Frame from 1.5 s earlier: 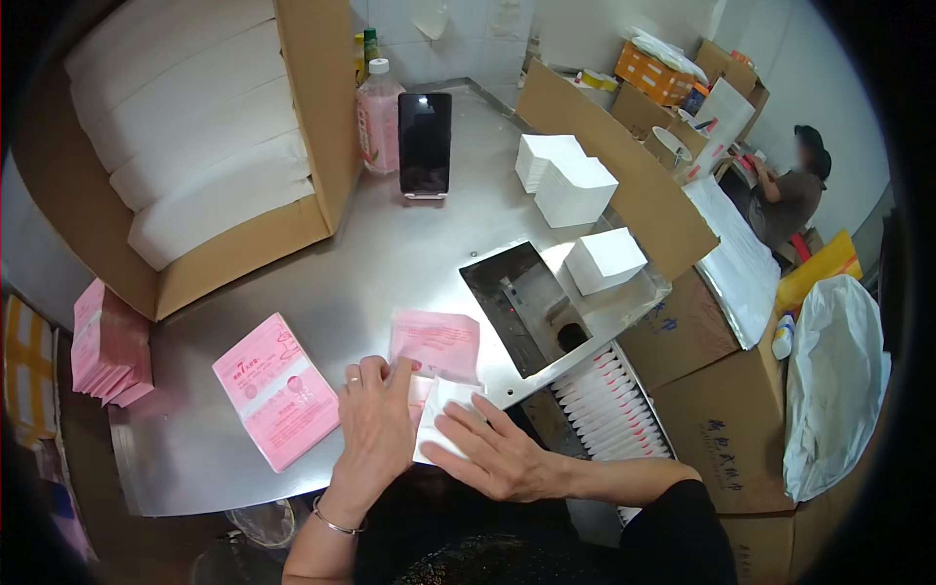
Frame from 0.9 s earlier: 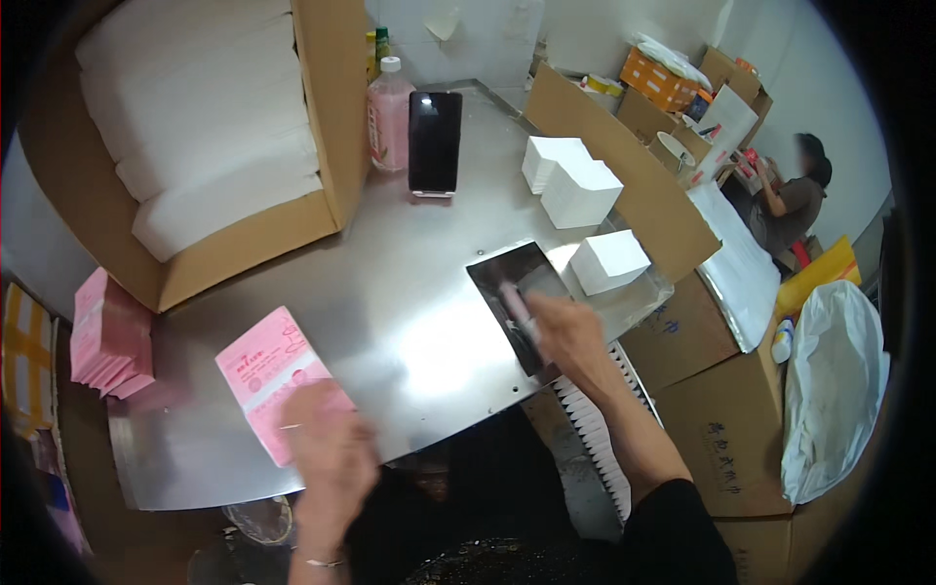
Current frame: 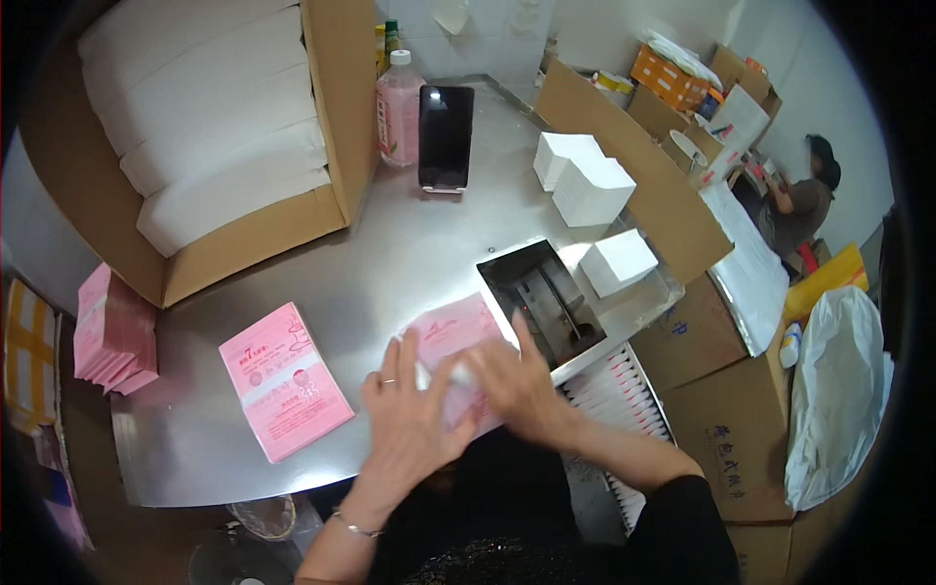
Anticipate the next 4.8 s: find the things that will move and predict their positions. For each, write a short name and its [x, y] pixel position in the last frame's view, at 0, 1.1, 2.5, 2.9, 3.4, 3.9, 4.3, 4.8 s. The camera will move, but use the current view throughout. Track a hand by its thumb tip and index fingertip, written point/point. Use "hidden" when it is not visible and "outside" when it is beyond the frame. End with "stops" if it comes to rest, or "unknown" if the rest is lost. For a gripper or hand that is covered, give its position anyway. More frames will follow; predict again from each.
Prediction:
pink plastic tissue wrapper: [458, 358] [444, 355] [554, 311] hidden hidden hidden hidden hidden
pink plastic tissue wrapper: [284, 380] [284, 380] [320, 367] [463, 362] [455, 357] [480, 379] [480, 311] [553, 311]
folded white tissues: [443, 377] [461, 387] hidden hidden hidden hidden hidden hidden
folded white tissues: hidden hidden [600, 253] [438, 369] [435, 360] [487, 412] hidden hidden
folded white tissues: hidden hidden hidden hidden [615, 252] [535, 297] hidden hidden
left hand: [469, 414]/[443, 353] [463, 396]/[432, 364] [329, 417]/[334, 389] [465, 420]/[449, 357] [463, 398]/[444, 357] [467, 421]/[459, 374] [439, 419]/[441, 357] [284, 422]/[275, 401]
right hand: [474, 384]/[467, 355] [613, 270]/[609, 253] [605, 265]/[607, 255] [467, 398]/[459, 368] [599, 272]/[605, 261] [549, 344]/[541, 315] [482, 312]/[482, 305] [594, 276]/[603, 268]

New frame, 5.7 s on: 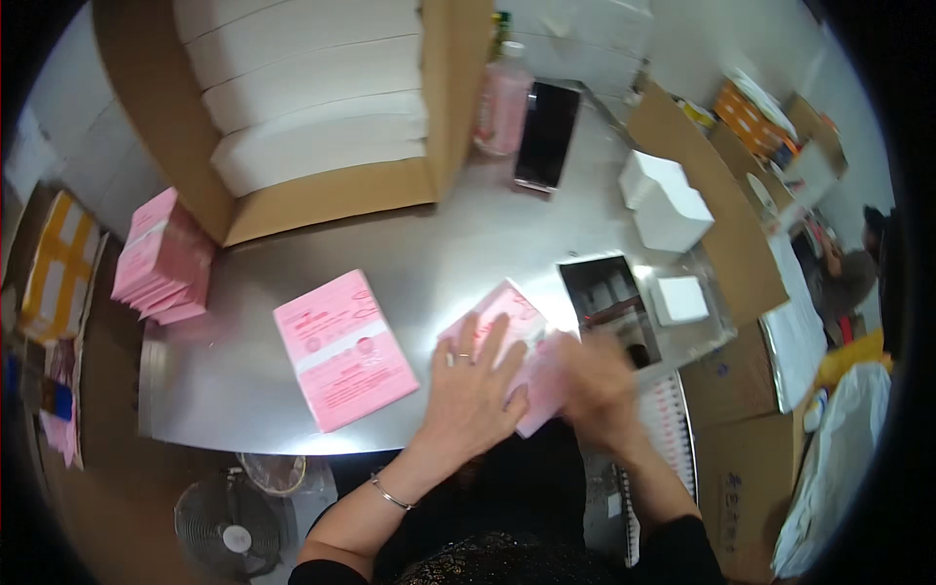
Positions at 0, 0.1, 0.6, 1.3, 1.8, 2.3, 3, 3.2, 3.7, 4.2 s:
pink plastic tissue wrapper: [512, 351] [530, 346] [522, 354] [577, 310] [627, 324] hidden hidden hidden hidden hidden
pink plastic tissue wrapper: [344, 348] [344, 348] [344, 348] [344, 348] [347, 328] [546, 372] [520, 364] [505, 358] [502, 353] [525, 383]
folded white tissues: [505, 319] [507, 321] [514, 392] hidden hidden hidden hidden hidden hidden hidden
folded white tissues: hidden hidden hidden hidden [688, 295] [527, 387] [515, 334] [503, 334] [482, 345] [518, 431]
folded white tissues: hidden hidden hidden hidden hidden [691, 312] [691, 312] [691, 312] [688, 306] [560, 380]
left hand: [520, 384]/[516, 336] [522, 377]/[520, 336] [518, 391]/[508, 351] [470, 428]/[489, 397] [349, 373]/[353, 363] [515, 421]/[518, 373] [516, 396]/[517, 349] [519, 397]/[515, 356] [509, 396]/[497, 351] [498, 415]/[502, 369]
right hand: [576, 359]/[577, 335] [654, 320]/[661, 297] [685, 311]/[687, 295] [581, 314]/[581, 306] [670, 311]/[676, 312] [560, 413]/[554, 389] [574, 369]/[564, 350] [533, 352]/[527, 334] [656, 331]/[670, 311] [557, 414]/[549, 386]

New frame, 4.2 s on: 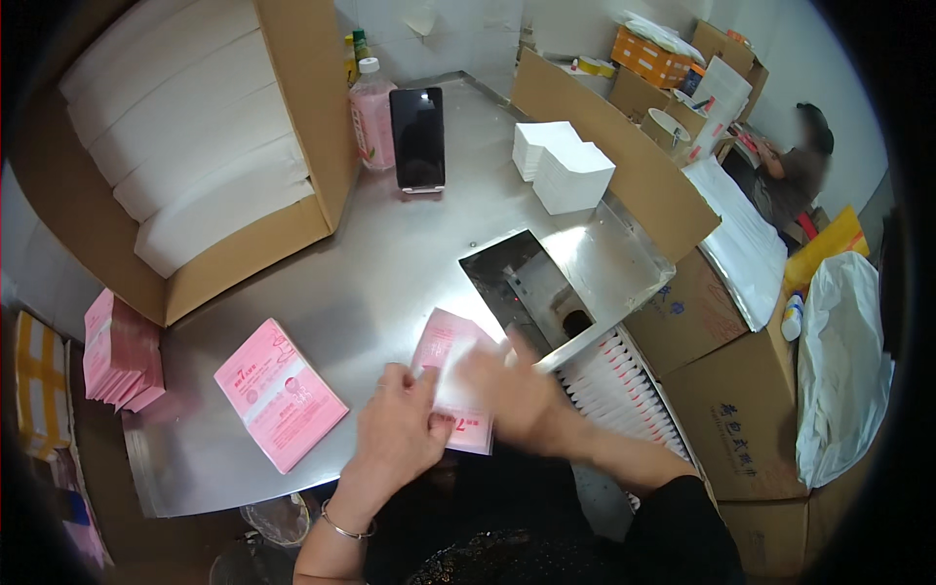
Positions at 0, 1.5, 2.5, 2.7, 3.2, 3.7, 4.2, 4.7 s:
pink plastic tissue wrapper: [279, 393] [285, 368] [446, 346] [439, 364] [456, 359] [467, 362] [506, 290] [553, 298]
tall stack of white tissues: [573, 178] [600, 237] stops
tall stack of white tissues: [540, 145] [566, 196] stops
folded white tissues: hidden hidden [434, 369] [417, 341] [450, 396] [483, 395] hidden hidden
folded white tissues: hidden hidden hidden hidden [617, 220] [566, 252] hidden hidden
left hand: [440, 417]/[428, 373] [283, 401]/[282, 393] [457, 403]/[430, 348] [446, 394]/[431, 347] [465, 388]/[430, 358] [461, 401]/[451, 368] [412, 423]/[422, 390] [272, 404]/[269, 390]
right hand: [494, 401]/[474, 378] [585, 177]/[587, 173] [454, 377]/[441, 359] [513, 334]/[504, 316] [609, 237]/[608, 235] [575, 287]/[565, 256] [507, 297]/[505, 294] [605, 242]/[611, 244]

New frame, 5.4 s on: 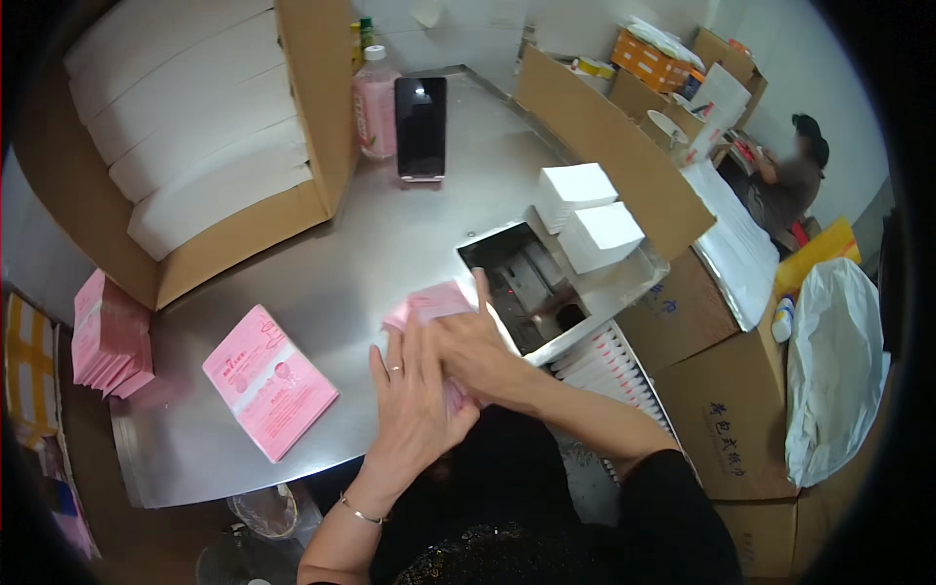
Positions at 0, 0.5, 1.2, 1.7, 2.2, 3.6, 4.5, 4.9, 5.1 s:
pink plastic tissue wrapper: [439, 333] [446, 358] [456, 303] [542, 297] hidden hidden hidden hidden hidden
pink plastic tissue wrapper: [269, 382] [269, 382] [269, 382] [270, 373] [442, 358] [438, 331] [550, 302] hidden hidden
pink plastic tissue wrapper: hidden hidden hidden hidden [265, 386] [265, 386] [449, 356] [456, 334] [439, 354]
folded white tissues: [437, 383] [424, 362] hidden hidden hidden hidden hidden hidden hidden
folded white tissues: hidden hidden hidden [606, 228] [495, 288] hidden hidden hidden hidden
folded white tissues: hidden hidden hidden hidden hidden hidden [599, 235] [486, 295] [416, 330]
left hand: [461, 397]/[429, 340] [465, 392]/[435, 348] [438, 410]/[443, 350] [272, 418]/[263, 401] [441, 405]/[439, 362] [449, 402]/[440, 344] [415, 405]/[431, 359] [466, 398]/[445, 332] [431, 389]/[419, 341]
right hand: [440, 371]/[432, 349] [587, 246]/[592, 235] [457, 320]/[452, 308] [589, 249]/[597, 233] [519, 344]/[505, 325] [442, 348]/[434, 324] [598, 250]/[599, 232] [447, 363]/[438, 339] [504, 336]/[497, 316]

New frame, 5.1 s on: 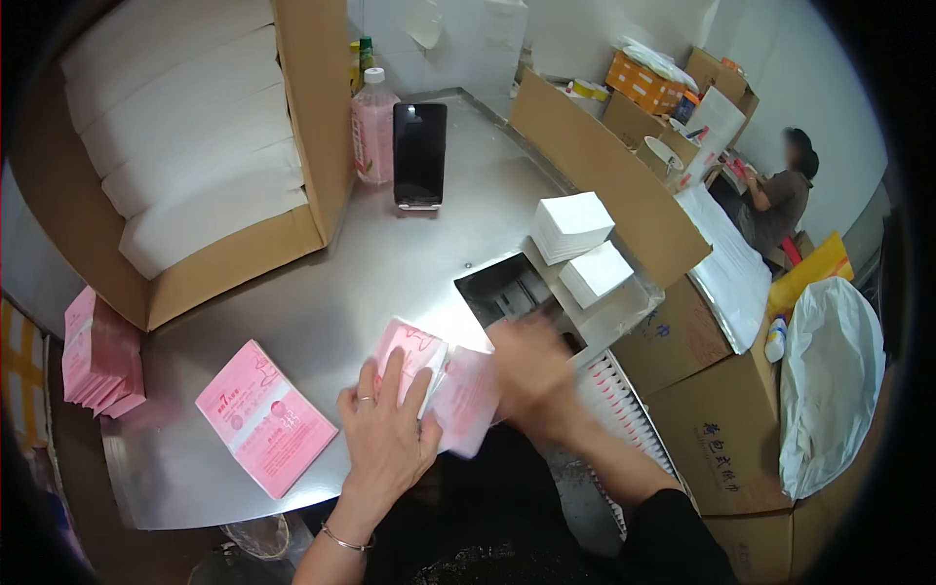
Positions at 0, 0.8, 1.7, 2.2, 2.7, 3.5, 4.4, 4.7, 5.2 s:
pink plastic tissue wrapper: [437, 383] [442, 378] [544, 318] hidden hidden hidden hidden hidden hidden
pink plastic tissue wrapper: [265, 417] [265, 417] [266, 383] [444, 383] [446, 368] [451, 382] [513, 331] [545, 320] hidden
pink plastic tissue wrapper: hidden hidden hidden [272, 397] [272, 397] [272, 397] [272, 397] [267, 390] [438, 376]
folded white tissues: hidden hidden [601, 264] [445, 422] [422, 361] [464, 417] hidden hidden hidden
folded white tissues: hidden hidden hidden hidden hidden hidden hidden [599, 268] [433, 396]
left hand: [429, 419]/[417, 372] [438, 429]/[430, 373] [275, 423]/[274, 409] [451, 438]/[430, 386] [447, 405]/[433, 364] [458, 406]/[440, 389] [318, 456]/[315, 442] [273, 434]/[272, 417] [448, 429]/[425, 373]
right hand: [503, 366]/[496, 347] [468, 439]/[451, 420] [589, 283]/[592, 277] [462, 429]/[450, 406] [581, 298]/[589, 284] [601, 285]/[597, 268] [540, 313]/[547, 305] [588, 286]/[591, 282] [452, 397]/[447, 376]

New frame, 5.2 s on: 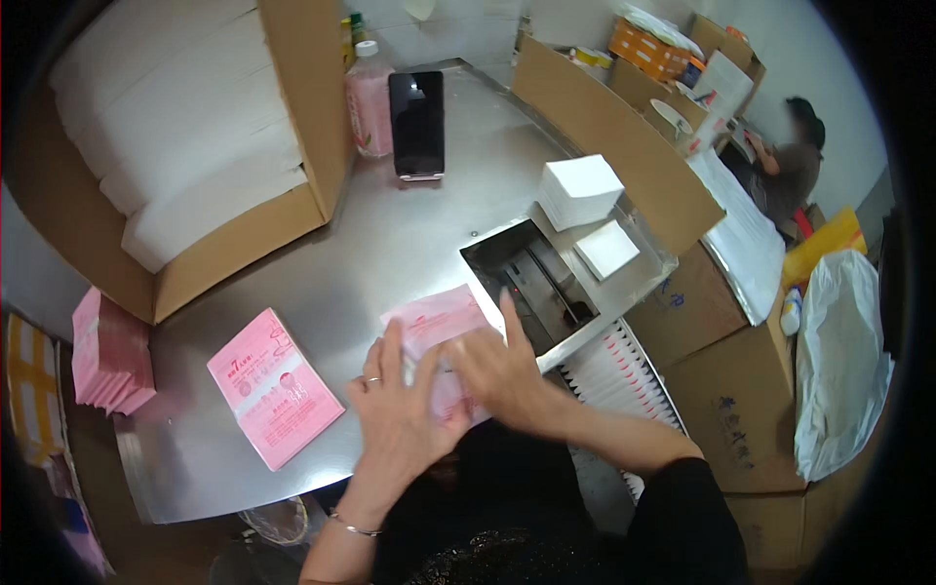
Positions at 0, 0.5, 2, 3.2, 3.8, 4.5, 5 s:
pink plastic tissue wrapper: [442, 351] [444, 356] [547, 290] hidden hidden hidden hidden
pink plastic tissue wrapper: [273, 388] [273, 388] [276, 367] [452, 362] [422, 358] stops
tall stack of white tissues: [579, 190] [579, 190] [579, 190] [579, 190] [572, 188] [595, 229] [595, 229]
folded white tissues: [437, 371] [422, 354] hidden hidden hidden hidden hidden
folded white tissues: hidden hidden hidden [523, 223] [391, 360] [435, 397] [444, 385]
left hand: [454, 405]/[428, 348] [466, 390]/[437, 347] [277, 390]/[251, 362] [457, 403]/[450, 370] [445, 395]/[414, 349] [453, 400]/[409, 368] [443, 383]/[413, 361]
right hand: [457, 371]/[451, 350] [583, 264]/[590, 259] [597, 261]/[598, 259] [536, 258]/[526, 223] [560, 202]/[576, 169] [584, 233]/[590, 228] [596, 238]/[594, 228]

